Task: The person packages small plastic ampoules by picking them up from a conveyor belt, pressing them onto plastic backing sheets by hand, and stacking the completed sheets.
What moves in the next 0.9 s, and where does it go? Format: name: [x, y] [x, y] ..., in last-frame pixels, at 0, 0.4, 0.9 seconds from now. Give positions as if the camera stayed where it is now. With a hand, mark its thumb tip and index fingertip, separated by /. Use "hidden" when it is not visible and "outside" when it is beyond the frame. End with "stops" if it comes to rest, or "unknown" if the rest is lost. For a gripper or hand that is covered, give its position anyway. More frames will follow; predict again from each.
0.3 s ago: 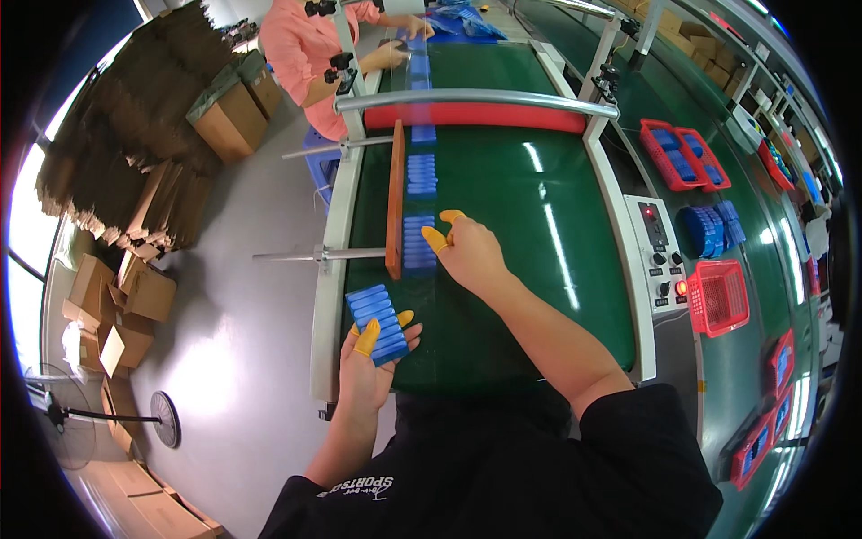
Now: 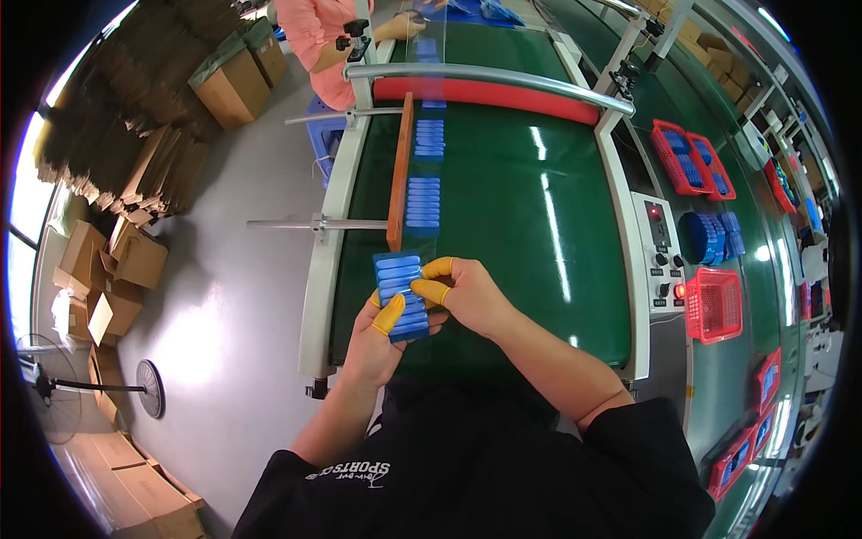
blue ampoule strip on clear backing sheet: [401, 296] [428, 256] [417, 238]
left hand: [397, 297]/[413, 280] [387, 307]/[393, 285] [377, 307]/[393, 292]
right hand: [416, 284]/[416, 283] [437, 245]/[439, 243] [424, 229]/[433, 225]

